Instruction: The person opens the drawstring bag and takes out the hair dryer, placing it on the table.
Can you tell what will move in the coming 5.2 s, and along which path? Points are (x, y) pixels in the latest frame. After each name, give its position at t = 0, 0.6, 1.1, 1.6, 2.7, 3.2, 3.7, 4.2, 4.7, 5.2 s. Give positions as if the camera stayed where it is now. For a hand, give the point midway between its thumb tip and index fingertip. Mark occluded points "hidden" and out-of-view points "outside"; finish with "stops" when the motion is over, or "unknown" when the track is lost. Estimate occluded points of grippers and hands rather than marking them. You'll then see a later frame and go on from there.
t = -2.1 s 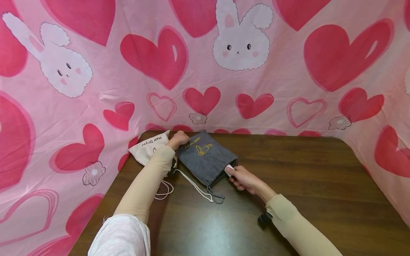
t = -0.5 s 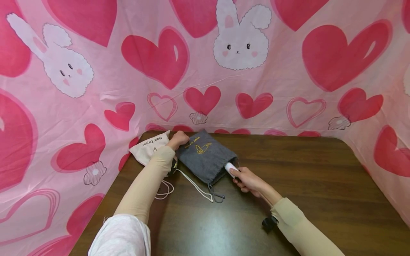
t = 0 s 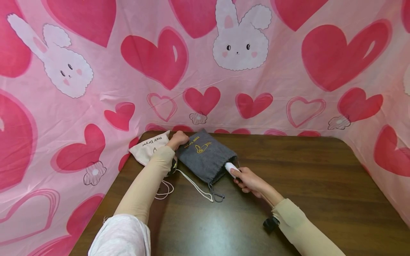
right hand: (232, 175) (233, 175) (234, 175) (235, 175) (236, 177) (237, 177) stops

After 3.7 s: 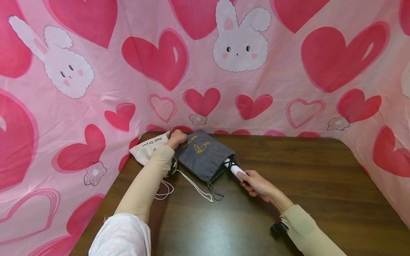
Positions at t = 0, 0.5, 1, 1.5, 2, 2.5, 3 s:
left hand: (183, 136) (187, 136) (186, 136) (184, 135) (192, 135) (191, 136) (189, 135)

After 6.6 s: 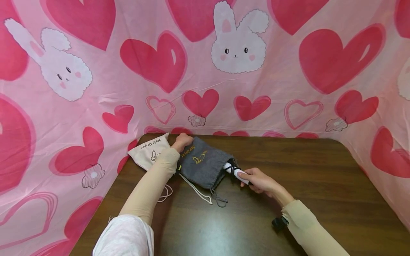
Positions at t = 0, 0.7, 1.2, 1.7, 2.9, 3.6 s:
white hair dryer: (232, 169) (233, 170) (234, 171) (237, 167) (238, 163) (238, 163)
right hand: (240, 180) (243, 179) (245, 180) (249, 179) (249, 175) (250, 175)

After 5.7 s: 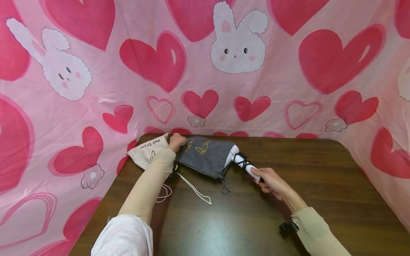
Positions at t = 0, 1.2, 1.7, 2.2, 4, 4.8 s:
white hair dryer: (239, 159) (239, 156) (239, 156) (241, 152) (253, 147) (260, 148)
right hand: (253, 174) (253, 173) (254, 172) (258, 171) (269, 166) (275, 168)

